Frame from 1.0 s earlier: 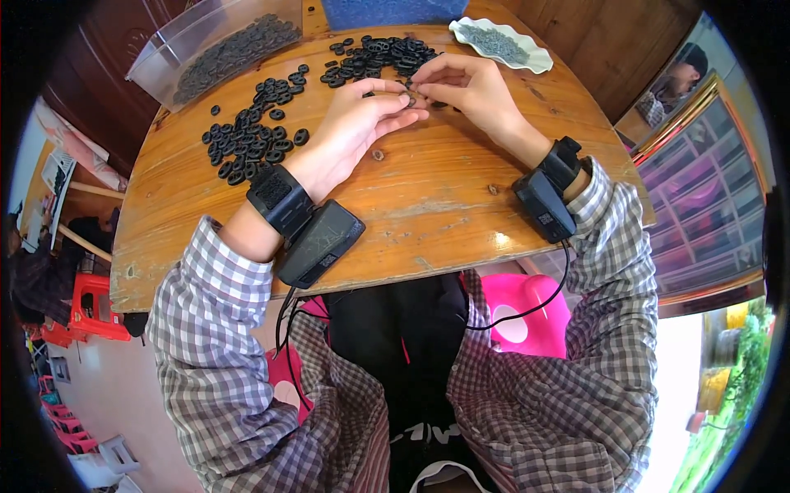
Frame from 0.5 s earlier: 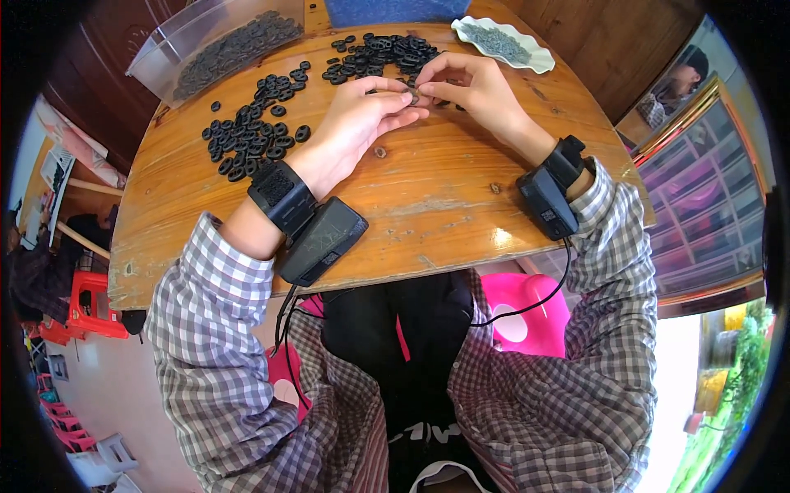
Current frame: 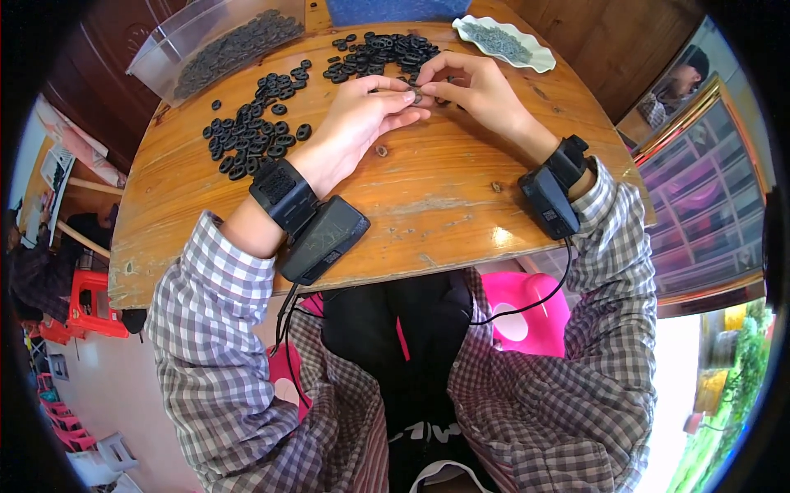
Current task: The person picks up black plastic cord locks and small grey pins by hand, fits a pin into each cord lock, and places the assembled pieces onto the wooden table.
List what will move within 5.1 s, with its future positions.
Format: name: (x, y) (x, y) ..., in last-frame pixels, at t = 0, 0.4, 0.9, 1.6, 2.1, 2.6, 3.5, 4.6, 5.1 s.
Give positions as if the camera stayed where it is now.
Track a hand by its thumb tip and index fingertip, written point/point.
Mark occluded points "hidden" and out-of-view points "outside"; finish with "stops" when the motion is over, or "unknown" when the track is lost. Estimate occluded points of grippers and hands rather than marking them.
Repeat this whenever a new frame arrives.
black oval cord lock: hidden hidden hidden hidden (370, 92) (385, 84) (409, 97) stops
left hand: (413, 91)/(415, 90) (415, 95)/(419, 93) (417, 98)/(420, 95) (396, 79)/(403, 74) (372, 98)/(376, 86) (385, 87)/(383, 79) (406, 99)/(409, 84) (404, 91)/(406, 86) (403, 89)/(407, 83)
right hand: (429, 86)/(424, 82) (421, 89)/(423, 94) (427, 93)/(433, 102) (428, 86)/(431, 80) (435, 81)/(434, 73) (435, 81)/(426, 72) (428, 84)/(425, 76) stops

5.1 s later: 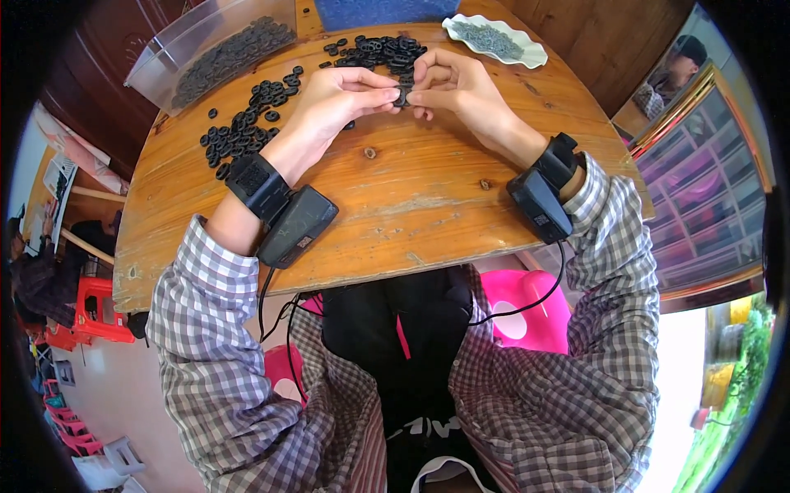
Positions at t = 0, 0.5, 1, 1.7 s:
left hand: (390, 91)/(395, 85) (393, 91)/(390, 65) (396, 91)/(391, 67) (273, 3)/outside
right hand: (412, 97)/(414, 82) (405, 106)/(401, 79) (409, 110)/(407, 81) (515, 49)/(514, 44)

